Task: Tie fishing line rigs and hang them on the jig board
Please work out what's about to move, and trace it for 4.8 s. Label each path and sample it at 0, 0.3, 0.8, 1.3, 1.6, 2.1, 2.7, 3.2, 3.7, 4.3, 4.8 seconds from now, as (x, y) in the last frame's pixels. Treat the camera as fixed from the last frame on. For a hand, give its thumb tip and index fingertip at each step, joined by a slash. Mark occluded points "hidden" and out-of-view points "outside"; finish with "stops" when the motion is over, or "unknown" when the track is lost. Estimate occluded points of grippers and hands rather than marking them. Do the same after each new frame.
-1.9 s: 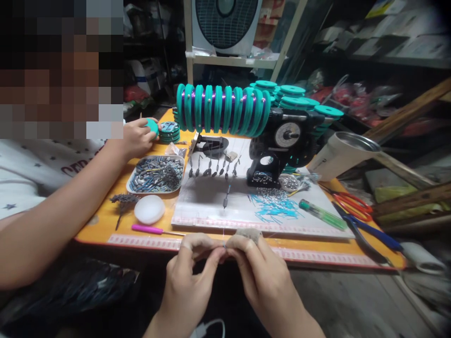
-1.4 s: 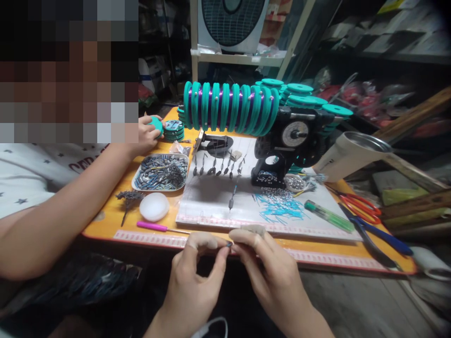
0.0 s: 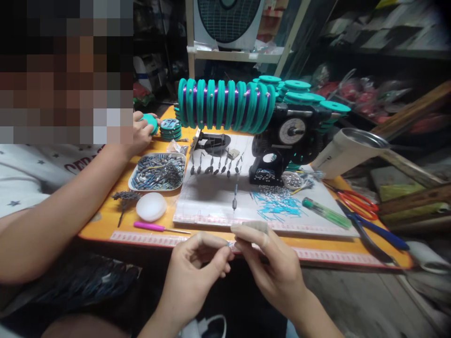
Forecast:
fishing line rig with sinker: (235, 203) (232, 202) (231, 204) (235, 211) (238, 214) (246, 213) (234, 210) (236, 193) (225, 208) (247, 215) (262, 195)
left hand: (231, 246)/(227, 251) (233, 249)/(228, 252) (233, 252)/(224, 257) (241, 264)/(234, 267) (241, 268)/(236, 268) (250, 264)/(245, 280) (239, 259)/(232, 268) (224, 252)/(232, 255) (240, 260)/(232, 267) (228, 270)/(242, 271) (244, 271)/(257, 279)
right hand: (244, 242)/(235, 233) (246, 239)/(236, 237) (320, 278)/(305, 259) (252, 324)/(240, 307) (280, 318)/(274, 293) (312, 300)/(303, 288) (266, 256)/(251, 245) (243, 230)/(234, 233) (247, 265)/(244, 258) (266, 283)/(247, 287) (251, 235)/(238, 234)

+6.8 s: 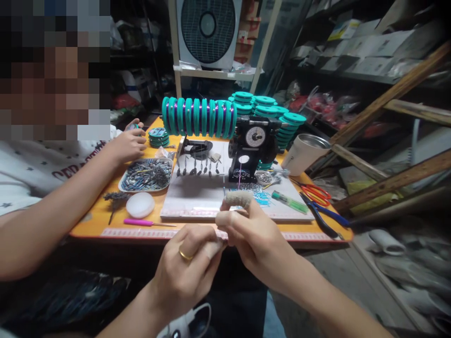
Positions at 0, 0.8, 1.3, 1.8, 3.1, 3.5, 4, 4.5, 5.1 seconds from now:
fishing line rig with sinker: (225, 191) (232, 205) (229, 189) (234, 206) (232, 192) (227, 206) (231, 191) (231, 207) (225, 206)
left hand: (214, 245)/(223, 244) (230, 244)/(219, 252) (221, 250)/(232, 250) (227, 246)/(217, 257) (218, 251)/(228, 253) (223, 245)/(210, 257) (219, 253)/(227, 257) (222, 248)/(219, 257) (220, 245)/(210, 258)
right hand: (229, 226)/(216, 229) (225, 254)/(225, 259) (224, 219)/(220, 223) unknown

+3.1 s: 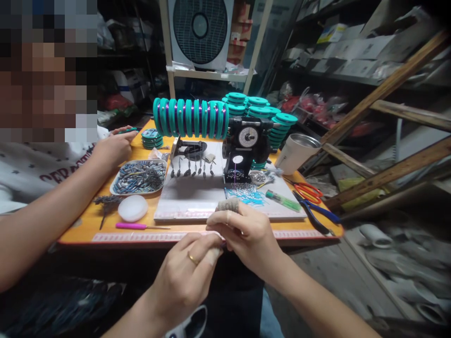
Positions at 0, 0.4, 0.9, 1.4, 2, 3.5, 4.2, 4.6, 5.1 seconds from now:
fishing line rig with sinker: (225, 192) (221, 207) (225, 192) (225, 208) (219, 207) (222, 207) (216, 199) (216, 206) (214, 206)
left hand: (212, 252)/(222, 254) (217, 246)/(205, 259) (214, 255)/(221, 258) (216, 250)/(213, 259) (214, 247)/(204, 260) (204, 254)/(210, 258) (194, 243)/(201, 242) (201, 232)/(199, 232) (205, 217)/(209, 222)
right hand: (216, 223)/(212, 227) (216, 262)/(215, 258) (220, 226)/(216, 227) (218, 252)/(216, 251) (215, 259)/(217, 259) (223, 258)/(210, 256) (211, 240)/(203, 240) (216, 239)/(211, 238) (222, 236)/(214, 235)

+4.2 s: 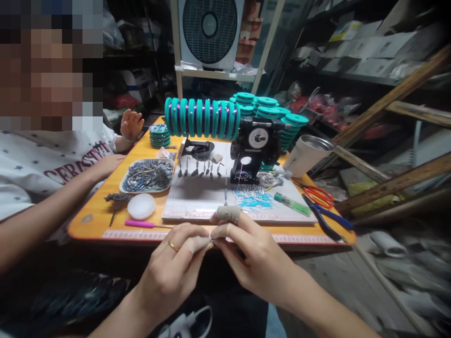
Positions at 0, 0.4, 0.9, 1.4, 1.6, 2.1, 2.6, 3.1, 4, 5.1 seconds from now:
fishing line rig with sinker: (226, 200) (226, 207) (223, 208) (230, 204) (228, 204) (227, 204) (229, 205) (223, 208) (219, 210) (211, 210)
pink-handled needle tool: (142, 223) (142, 223) (142, 223) (142, 223) (142, 223) (142, 223) (142, 223) (142, 223) (142, 223) (181, 242)
left hand: (203, 244)/(211, 244) (211, 233)/(208, 234) (215, 218)/(217, 223) (221, 234)/(224, 237) (222, 233)/(223, 235) (222, 236)/(222, 224) (193, 252)/(205, 235) (199, 255)/(217, 243) (196, 244)/(197, 245) (171, 246)/(178, 238)
right hand: (221, 242)/(213, 241) (227, 241)/(221, 240) (232, 238)/(224, 237) (230, 231)/(226, 227) (231, 229)/(227, 227) (225, 236)/(220, 226) (225, 236)/(219, 230) (226, 252)/(215, 243) (208, 257)/(200, 256) (208, 243)/(204, 245)

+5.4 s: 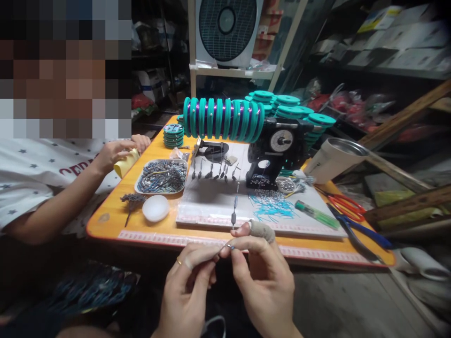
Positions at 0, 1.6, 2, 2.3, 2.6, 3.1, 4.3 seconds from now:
fishing line rig with sinker: (233, 218) hidden (213, 215) (206, 207) (221, 217) (228, 221) (210, 214)
blue-handled pliers: (361, 237) (361, 237) (360, 231) (382, 243) (258, 286) (226, 278) (221, 284)
pink-handled needle tool: (215, 255) hidden hidden hidden (190, 313) hidden (200, 314)
right hand: (235, 247)/(233, 249) (282, 214)/(247, 219) (350, 237)/(362, 219) (367, 247)/(378, 228) (258, 290)/(255, 261) (223, 295)/(219, 272) (219, 297)/(208, 270)

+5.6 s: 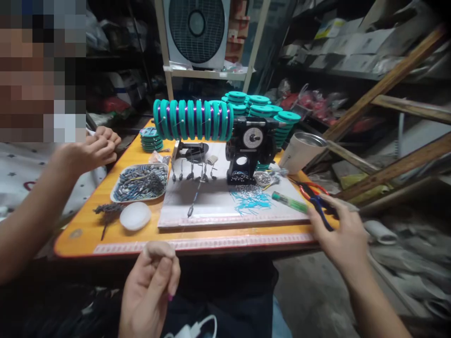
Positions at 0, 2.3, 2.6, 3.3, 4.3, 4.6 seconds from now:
fishing line rig with sinker: (190, 210) hidden hidden (209, 218) (210, 218) (203, 212)
blue-handled pliers: (319, 205) (319, 214) stops
red-handled scissors: (311, 190) (308, 183) (310, 184) (224, 302) (285, 260) (333, 194)
pink-handled needle tool: (170, 296) hidden hidden (181, 317) (181, 310) (178, 305)
right hand: (309, 212)/(317, 199) (308, 184)/(299, 181) (315, 187)/(314, 174) (218, 292)/(209, 267) (273, 253)/(275, 226) (323, 193)/(322, 187)

